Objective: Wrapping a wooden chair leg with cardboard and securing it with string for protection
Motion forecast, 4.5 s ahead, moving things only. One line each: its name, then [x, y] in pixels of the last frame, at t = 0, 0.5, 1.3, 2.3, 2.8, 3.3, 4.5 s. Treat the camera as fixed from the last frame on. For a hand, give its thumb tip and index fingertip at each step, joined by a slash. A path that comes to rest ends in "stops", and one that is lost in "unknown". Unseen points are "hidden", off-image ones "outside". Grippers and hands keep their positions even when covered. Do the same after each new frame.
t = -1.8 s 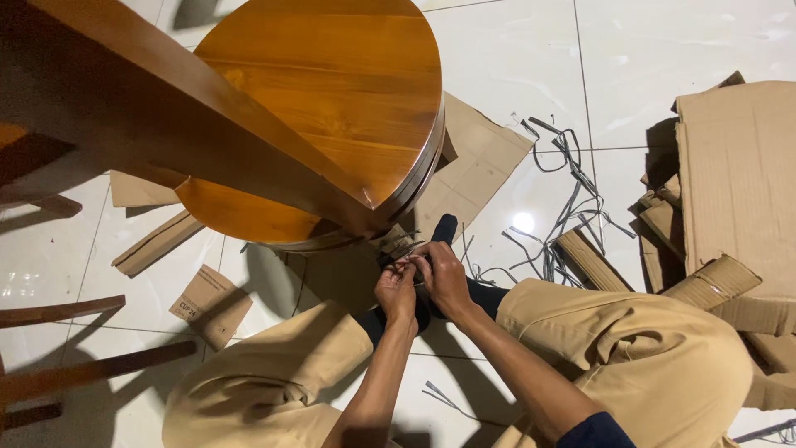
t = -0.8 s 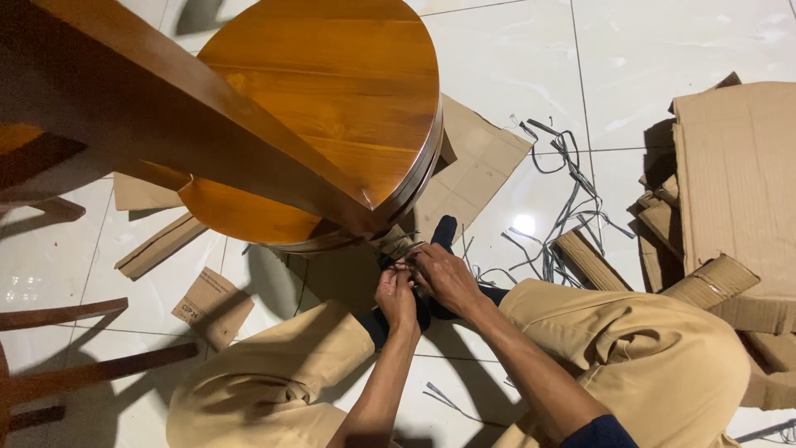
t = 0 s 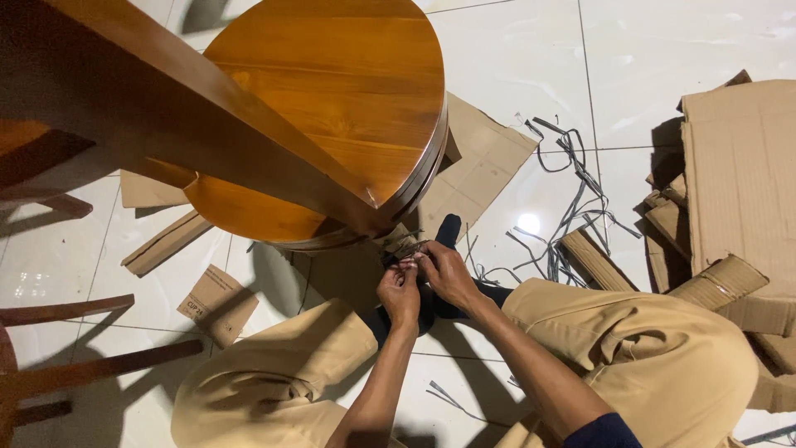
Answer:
dark plastic string: hidden hidden hidden hidden [503, 204] [427, 250] [428, 279]
left hand: [415, 263]/[413, 264] [416, 261]/[407, 264] [405, 265]/[397, 273] [406, 288]/[399, 285] [396, 280]/[401, 281] [386, 285]/[394, 281] [391, 280]/[401, 278]
right hand: [419, 258]/[418, 260] [420, 258]/[418, 257] [430, 245]/[426, 248] [527, 241]/[530, 237] [505, 209]/[503, 218] [434, 248]/[426, 244] [442, 284]/[437, 288]

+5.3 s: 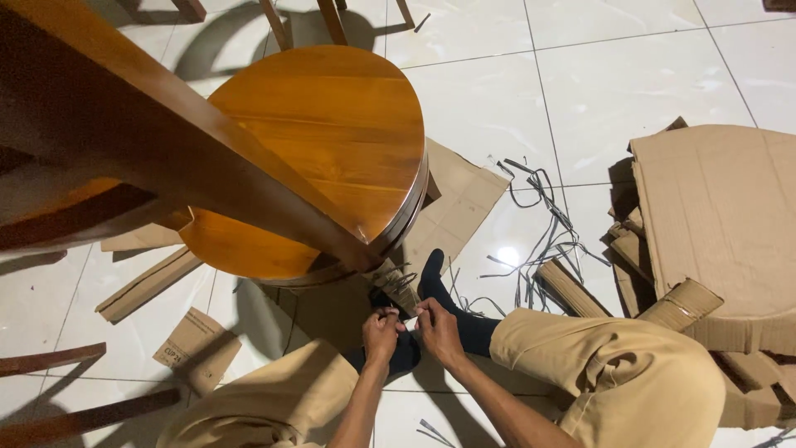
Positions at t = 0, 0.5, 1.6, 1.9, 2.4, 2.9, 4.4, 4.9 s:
dark plastic string: [408, 316] [407, 315] [414, 311] [413, 313] [414, 306] [411, 298] [416, 304] [407, 284]
left hand: [396, 313]/[396, 311] [396, 314]/[400, 314] [410, 299]/[412, 301] [408, 301]/[411, 304] [406, 296]/[407, 300] [406, 302]/[404, 301] [408, 312]/[409, 307] [397, 311]/[393, 313]
right hand: [423, 311]/[415, 312] [422, 312]/[415, 315] [421, 308]/[414, 308] [419, 302]/[411, 307] [423, 311]/[421, 312] [415, 296]/[414, 300] [429, 292]/[424, 292] [419, 261]/[418, 268]

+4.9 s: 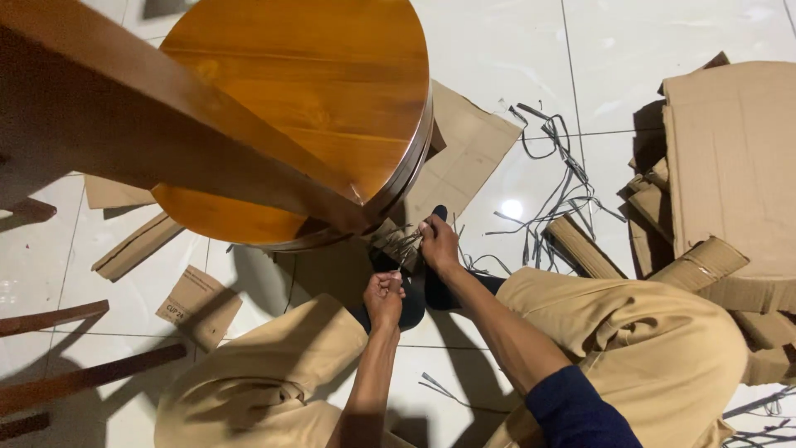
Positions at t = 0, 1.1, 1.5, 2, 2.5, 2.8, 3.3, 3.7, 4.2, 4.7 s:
left hand: [399, 276]/[395, 277] [398, 270]/[400, 269] [402, 267]/[401, 266] [406, 263]/[397, 270] [406, 254]/[403, 259] [410, 252]/[405, 259] [410, 255]/[404, 265] [410, 259]/[402, 266] [406, 259]/[396, 265] [405, 255]/[391, 263]
right hand: [422, 225]/[421, 232] [420, 223]/[418, 216] [416, 252]/[417, 250] [417, 250]/[417, 250] [418, 254]/[422, 256] [423, 258]/[421, 263] [418, 262]/[419, 267] [418, 261]/[414, 261] [409, 255]/[408, 256] [408, 247]/[408, 254]

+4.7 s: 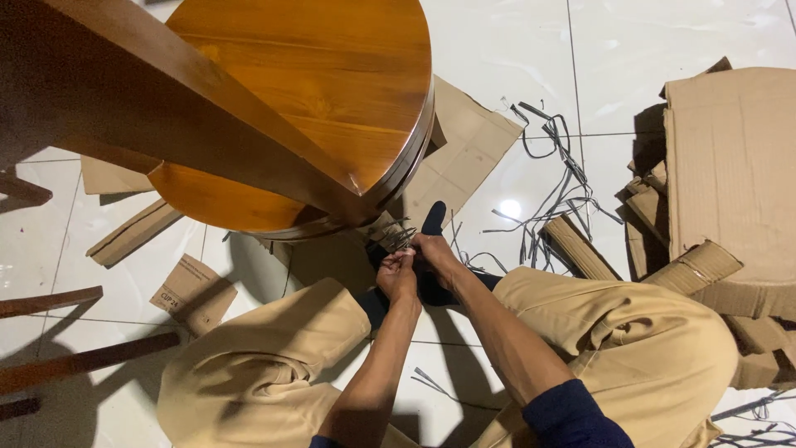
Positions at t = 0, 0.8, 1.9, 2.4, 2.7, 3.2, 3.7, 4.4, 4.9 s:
dark plastic string: hidden hidden hidden hidden hidden hidden hidden [530, 232] [517, 246]
left hand: [409, 248]/[395, 255] [403, 255]/[399, 255] [370, 250]/[353, 257] [289, 160]/[255, 163] [285, 185]/[249, 181] [325, 269]/[315, 275] [376, 289]/[364, 277] [375, 290]/[365, 278] [376, 294]/[365, 284]
right hand: [413, 240]/[412, 246] [419, 230]/[411, 232] [445, 281]/[443, 272] [436, 146]/[395, 79] [424, 163]/[395, 108] [505, 206]/[503, 198] [503, 251]/[509, 241] [512, 250]/[517, 249] [512, 259]/[514, 256]

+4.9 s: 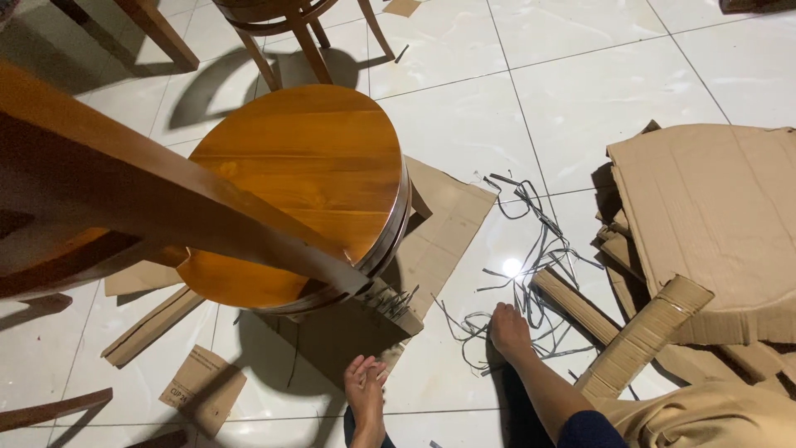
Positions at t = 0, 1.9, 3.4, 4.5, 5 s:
dark plastic string: [502, 305] [412, 334] [394, 343] stops
left hand: [372, 370]/[362, 361] [371, 349]/[373, 343] [411, 360]/[411, 360] [396, 351]/[398, 348] [398, 348]/[400, 348]
right hand: [500, 318]/[502, 315] [425, 321]/[424, 328] [404, 333]/[400, 334] [406, 327]/[410, 325] [402, 336]/[398, 329]

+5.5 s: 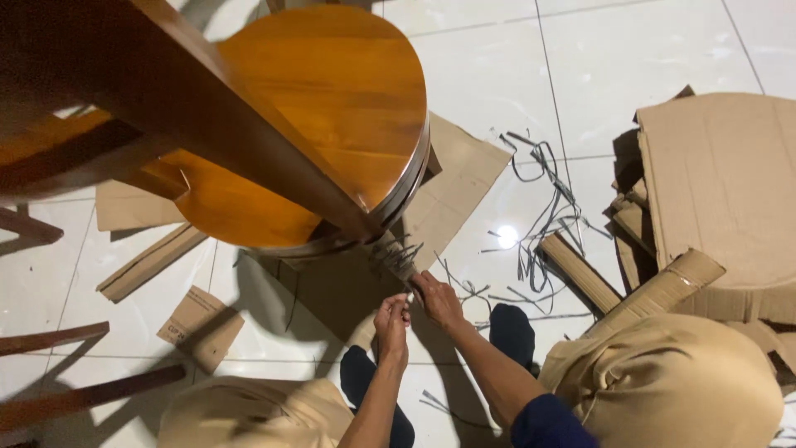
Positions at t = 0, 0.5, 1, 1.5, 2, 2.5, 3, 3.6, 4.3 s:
dark plastic string: [409, 294] [412, 283] [412, 278] [414, 285] [412, 282] [411, 276] [410, 277] [415, 296] [414, 276]
left hand: [403, 301]/[405, 296] [399, 287]/[408, 285] [402, 286]/[405, 283] [413, 293]/[412, 289] [406, 284]/[407, 285] [401, 289]/[399, 287] [392, 294]/[390, 294] [410, 283]/[399, 292] [407, 280]/[407, 280]
right hand: [415, 289]/[413, 283] [419, 280]/[420, 278] [413, 278]/[418, 280] [418, 281]/[421, 285] [419, 281]/[424, 279] [423, 269]/[420, 274] [420, 257]/[418, 263] [419, 260]/[416, 267] [418, 266]/[417, 272]

